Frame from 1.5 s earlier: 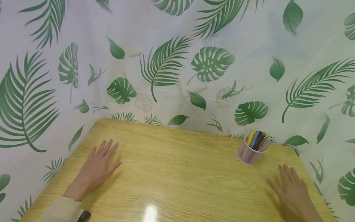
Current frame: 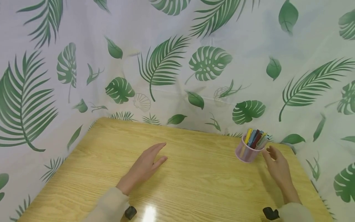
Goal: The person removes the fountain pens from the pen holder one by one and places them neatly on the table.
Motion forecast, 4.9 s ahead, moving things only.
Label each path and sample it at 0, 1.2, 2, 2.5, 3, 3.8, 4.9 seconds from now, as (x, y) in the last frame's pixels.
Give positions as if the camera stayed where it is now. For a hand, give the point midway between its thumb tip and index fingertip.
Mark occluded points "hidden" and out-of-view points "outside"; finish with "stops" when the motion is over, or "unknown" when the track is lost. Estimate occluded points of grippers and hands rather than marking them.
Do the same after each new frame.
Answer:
pink pen holder: (248, 150) (245, 150) (234, 151) (223, 155) (215, 157) (209, 162) (196, 164)
left hand: (173, 147) (191, 148) (203, 147) (209, 145) (211, 144) (210, 143) (198, 146)
right hand: (265, 145) (257, 139) (246, 140) (235, 146) (226, 148) (221, 149) (207, 151)

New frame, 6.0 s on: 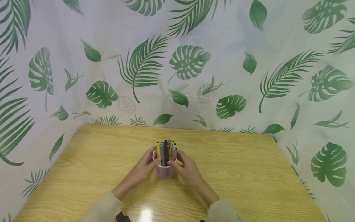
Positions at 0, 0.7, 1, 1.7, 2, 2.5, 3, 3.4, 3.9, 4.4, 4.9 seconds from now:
pink pen holder: (165, 166) (156, 169) stops
beige-gray fountain pen: (174, 156) (174, 156) (174, 156) (163, 160) (163, 160) (165, 157) (168, 152) (172, 150) (176, 148) (181, 146) (192, 146)
left hand: (166, 149) (158, 151) stops
right hand: (176, 151) (168, 153) (168, 153) (170, 150) (170, 149) (174, 145) (180, 142) (184, 140) (188, 139) (194, 137) (204, 136)

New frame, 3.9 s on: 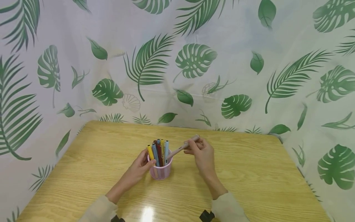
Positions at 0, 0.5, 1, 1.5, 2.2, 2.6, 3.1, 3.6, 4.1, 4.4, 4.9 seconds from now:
beige-gray fountain pen: (183, 147) (188, 145) (199, 145) (203, 147) (202, 155) (196, 161) (191, 167) (187, 171) (184, 173) (184, 174) (184, 176)
right hand: (193, 138) (198, 136) (209, 136) (213, 137) (209, 143) (203, 148) (198, 152) (194, 154) (191, 156) (190, 157) (190, 159)

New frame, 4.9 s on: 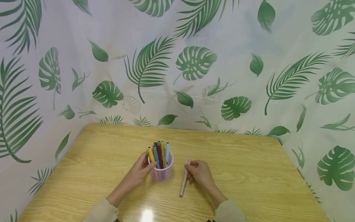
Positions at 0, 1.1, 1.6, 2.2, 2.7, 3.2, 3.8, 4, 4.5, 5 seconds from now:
right hand: (190, 161) (191, 161) (192, 161) (191, 157) (184, 150) (177, 146) (171, 145) (170, 145) (172, 145) (177, 143)

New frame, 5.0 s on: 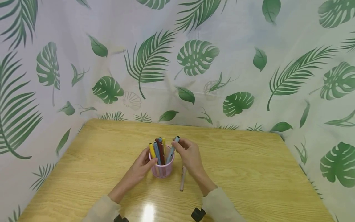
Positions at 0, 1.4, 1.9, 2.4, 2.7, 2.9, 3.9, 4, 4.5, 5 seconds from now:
light blue fountain pen: (172, 151) (195, 146) (216, 146) (222, 149) (220, 151) (217, 152) (204, 161) (203, 162) (198, 167) (196, 169)
right hand: (178, 140) (205, 137) (224, 134) (228, 137) (225, 139) (223, 141) (210, 145) (208, 146) (204, 150) (202, 152)

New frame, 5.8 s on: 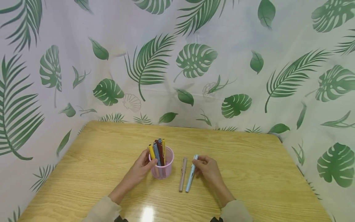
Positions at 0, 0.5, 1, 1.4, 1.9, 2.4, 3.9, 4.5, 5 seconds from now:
right hand: (198, 156) (197, 157) (196, 158) (197, 158) (198, 158) (194, 150) (171, 141) (169, 144) (176, 139)

